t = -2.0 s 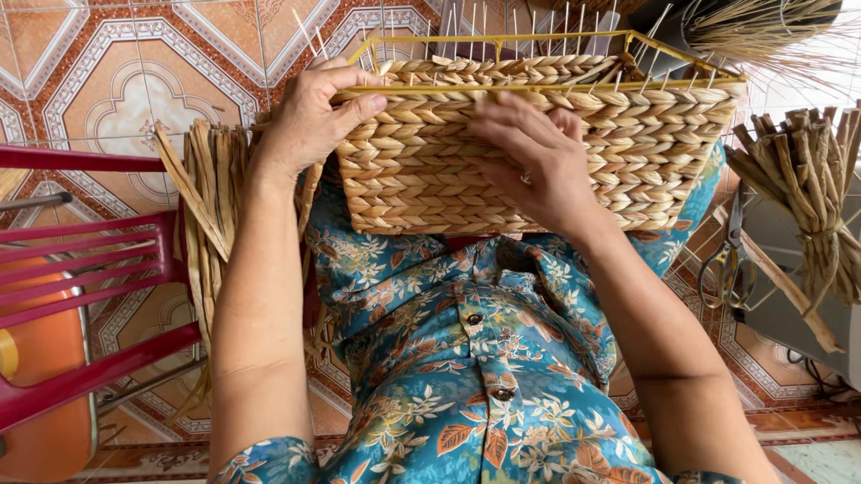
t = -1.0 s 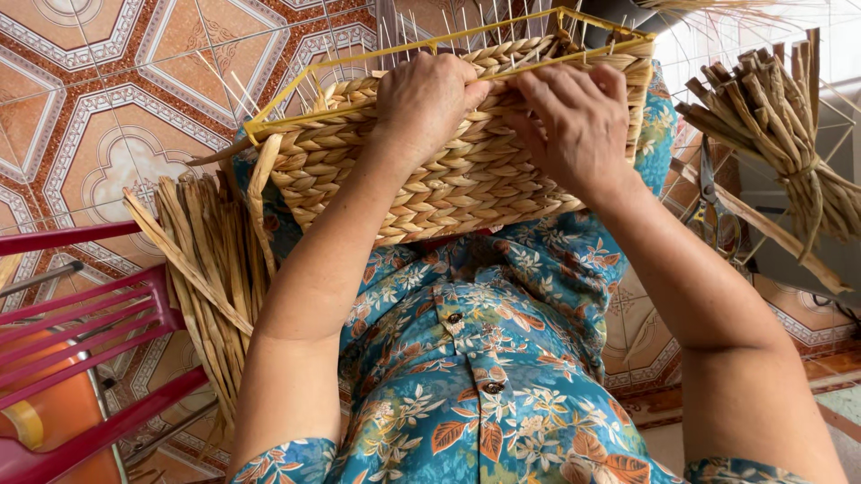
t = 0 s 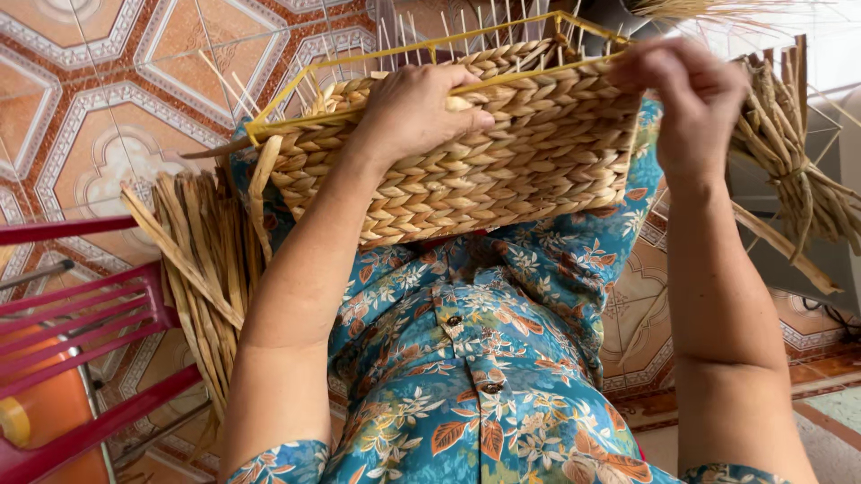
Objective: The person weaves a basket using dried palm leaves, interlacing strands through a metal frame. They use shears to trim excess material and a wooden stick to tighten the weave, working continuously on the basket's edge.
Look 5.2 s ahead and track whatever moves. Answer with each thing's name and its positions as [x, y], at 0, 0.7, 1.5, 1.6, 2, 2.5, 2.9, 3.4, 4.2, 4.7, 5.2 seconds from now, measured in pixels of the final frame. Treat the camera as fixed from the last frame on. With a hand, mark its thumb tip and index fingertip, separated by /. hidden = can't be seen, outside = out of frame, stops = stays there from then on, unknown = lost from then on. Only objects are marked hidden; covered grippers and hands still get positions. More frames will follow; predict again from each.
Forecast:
woven basket with yellow metal frame: [455, 145] [453, 140] [449, 152] [450, 150] [475, 140] [382, 186] [427, 223] [445, 202] [428, 193] [424, 190] [427, 203]
dried palm leaf strand: [260, 188] [260, 188] [223, 171] [245, 157] [231, 168] [188, 203] [418, 340] [462, 323] [409, 256] [511, 296] [397, 288]
darker dried palm leaf strand: [215, 149] [215, 149] [202, 163] [166, 170] [201, 168] [285, 163] [442, 290] [474, 272] [468, 360] [438, 311] [408, 261]
left hand: [490, 115]/[480, 85] [484, 106]/[477, 82] [281, 148]/[276, 138] [281, 136]/[279, 125] [312, 112]/[311, 117] [183, 76]/[181, 48] [283, 213]/[221, 134] [344, 202]/[295, 177] [562, 217]/[567, 195] [509, 209]/[520, 161] [505, 180]/[511, 187]
right hand: [628, 64]/[618, 57] [598, 88]/[591, 48] [306, 115]/[279, 98] [312, 117]/[281, 100] [295, 117]/[298, 100] [484, 98]/[487, 89] [619, 132]/[623, 109] [599, 152]/[599, 141] [578, 149]/[576, 146] [591, 129]/[594, 123] [566, 179]/[571, 160]

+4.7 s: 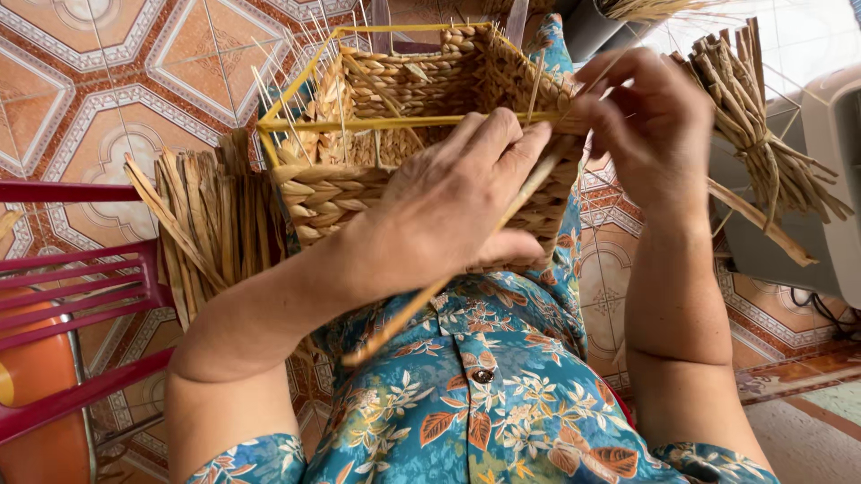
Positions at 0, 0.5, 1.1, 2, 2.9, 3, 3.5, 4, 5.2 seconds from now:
dried palm leaf strand: [504, 215] [400, 194] [384, 156] [333, 144] [383, 139] [404, 174] [537, 161] hidden [371, 152]
darker dried palm leaf strand: [435, 261] [405, 211] [388, 178] [352, 112] [482, 204] [472, 213] stops
left hand: [505, 174]/[516, 124] [501, 135]/[508, 146] [532, 170]/[530, 145] [521, 200]/[491, 154] [488, 171]/[479, 141] [503, 169]/[493, 140] [528, 169]/[528, 143] [518, 178]/[520, 144] [252, 131]/[252, 145]
right hand: [583, 97]/[587, 91] [560, 142]/[564, 119] [545, 126]/[545, 119] [531, 129]/[540, 124] [534, 171]/[535, 145] [544, 158]/[546, 131] [526, 140]/[505, 136] [525, 122]/[495, 118] [511, 149]/[611, 22]

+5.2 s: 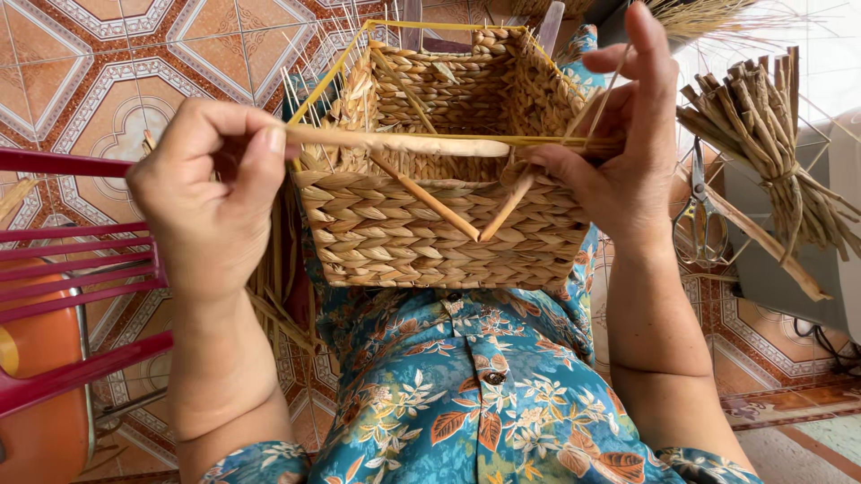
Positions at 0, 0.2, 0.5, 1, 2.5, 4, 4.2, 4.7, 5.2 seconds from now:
woven basket with yellow metal frame: [451, 161] [449, 158] [449, 159] [448, 157] [451, 160] [453, 158] [454, 153] [454, 163] [471, 161]
dried palm leaf strand: [397, 142] [465, 198] [632, 216] [572, 212] [582, 222] [550, 107] [559, 99] [548, 135] hidden
darker dried palm leaf strand: [478, 235] [478, 235] [478, 235] [478, 235] [478, 235] [478, 235] [500, 216] [482, 178] [509, 153]
left hand: [280, 114]/[279, 128] [392, 228]/[389, 231] [581, 134]/[561, 124] [541, 151]/[511, 144] [543, 171]/[521, 154] [511, 162]/[534, 139] [563, 176]/[544, 107] [452, 190]/[474, 174] [513, 170]/[493, 164]
right hand: [532, 149]/[649, 26] [553, 174]/[616, 98] [678, 257]/[664, 223] [587, 175]/[598, 165] [568, 85]/[555, 72] [590, 27]/[592, 28] [603, 30]/[601, 32] [494, 77]/[478, 71] [528, 161]/[491, 151]

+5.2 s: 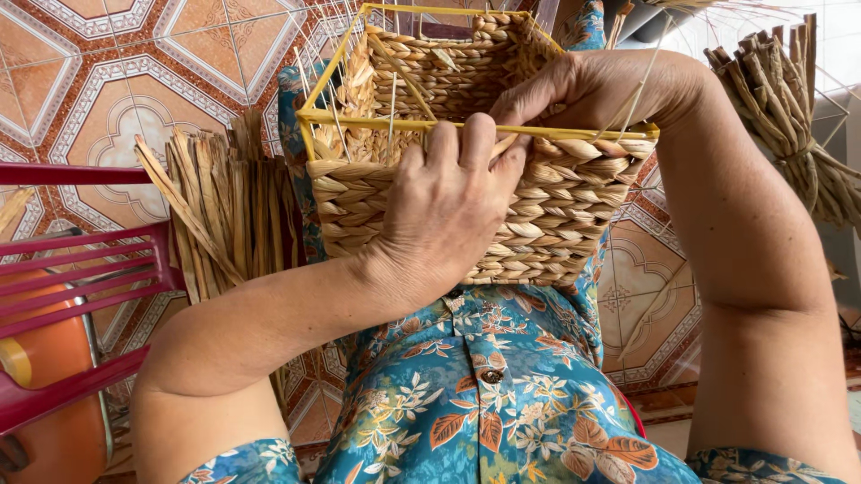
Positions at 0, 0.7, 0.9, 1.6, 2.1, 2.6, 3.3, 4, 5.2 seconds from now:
woven basket with yellow metal frame: [464, 155] [461, 155] [454, 149] [460, 150] [462, 150] [450, 142] [450, 157] [458, 148] [449, 177]
dried palm leaf strand: hidden hidden hidden [554, 101] [555, 119] [628, 60] stops
darker dried palm leaf strand: [503, 145] [465, 157] [527, 86] [537, 87] [536, 99] [552, 97] [598, 177] [591, 202] [545, 163]
left hand: [508, 163]/[487, 158] [492, 169]/[509, 137] [521, 187]/[548, 150] [523, 177]/[545, 158] [529, 182]/[551, 159] [557, 148]/[565, 138] [537, 194]/[531, 121] [583, 170]/[561, 128] [539, 132]/[543, 134]
right hand: [524, 152]/[485, 143] [527, 134]/[514, 128] [549, 69]/[542, 51] [562, 53]/[555, 43] [550, 93]/[533, 75] [628, 28]/[627, 13] [568, 171]/[579, 148] [656, 201]/[661, 189] [571, 172]/[591, 151]

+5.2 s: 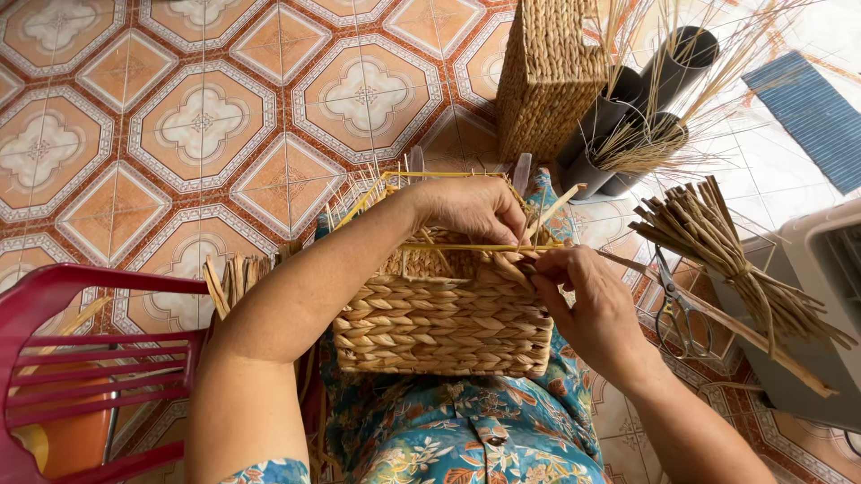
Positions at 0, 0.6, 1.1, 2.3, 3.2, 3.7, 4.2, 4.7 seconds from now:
woven basket with yellow metal frame: [444, 282] [444, 264] [443, 256] [458, 258] [442, 260] [441, 264] [447, 255] [448, 260]
metal shears: [675, 307] [675, 307] [675, 307] [683, 294] [675, 271] [617, 254] [588, 319] [546, 306]
dried palm leaf strand: [554, 208] [554, 208] [555, 183] hidden hidden hidden hidden hidden
darker dried palm leaf strand: [511, 269] [509, 215] hidden hidden hidden hidden hidden hidden
left hand: [513, 250]/[518, 251] [505, 207]/[511, 203] [531, 233]/[527, 228] [522, 274]/[519, 236] [548, 215]/[544, 210] [550, 218]/[544, 210] [507, 210]/[506, 210] [538, 250]/[510, 242]
right hand: [534, 277]/[545, 261] [557, 233]/[559, 201] [522, 224]/[533, 228] [687, 325]/[703, 317] [670, 322]/[677, 252] [626, 289]/[613, 232] [579, 311]/[582, 271] [556, 310]/[541, 276]

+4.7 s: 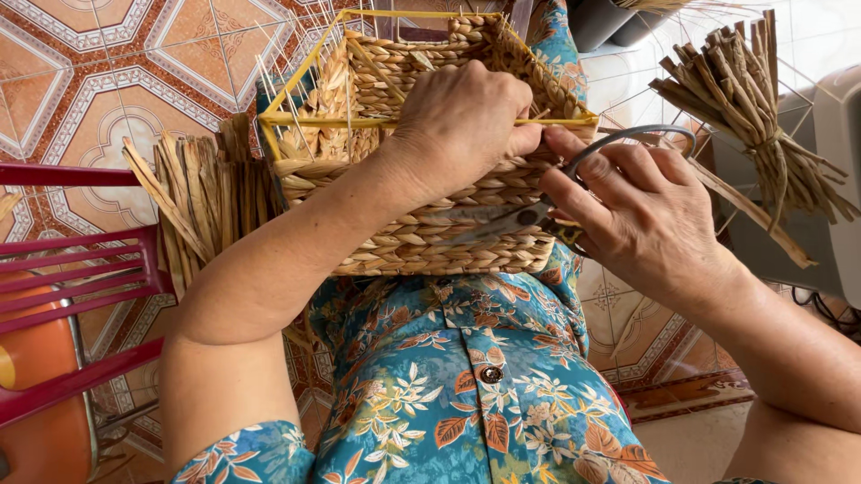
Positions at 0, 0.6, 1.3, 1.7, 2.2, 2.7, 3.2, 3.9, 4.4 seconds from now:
woven basket with yellow metal frame: [428, 151] [420, 146] [448, 130] [458, 130] [427, 121] [456, 82] [470, 89] [478, 88] [480, 101]
metal shears: [552, 208] [682, 137] [650, 163] [647, 191] [663, 104] [673, 87] [688, 49] [687, 61] [509, 208]
left hand: [543, 133]/[507, 122] [520, 153]/[498, 139] [532, 121]/[520, 110] [375, 27]/[366, 82] [207, 120]/[248, 123] [413, 142]/[384, 163] [391, 191]/[343, 172] [376, 124]/[333, 71] [430, 116]/[411, 98]
right hand: [561, 210]/[548, 169] [598, 179]/[639, 131] [605, 185]/[624, 164] [614, 205]/[628, 190] [648, 101]/[640, 98] [660, 62]/[660, 69] [674, 17]/[692, 19] [688, 33]/[696, 15] [493, 216]/[492, 188]

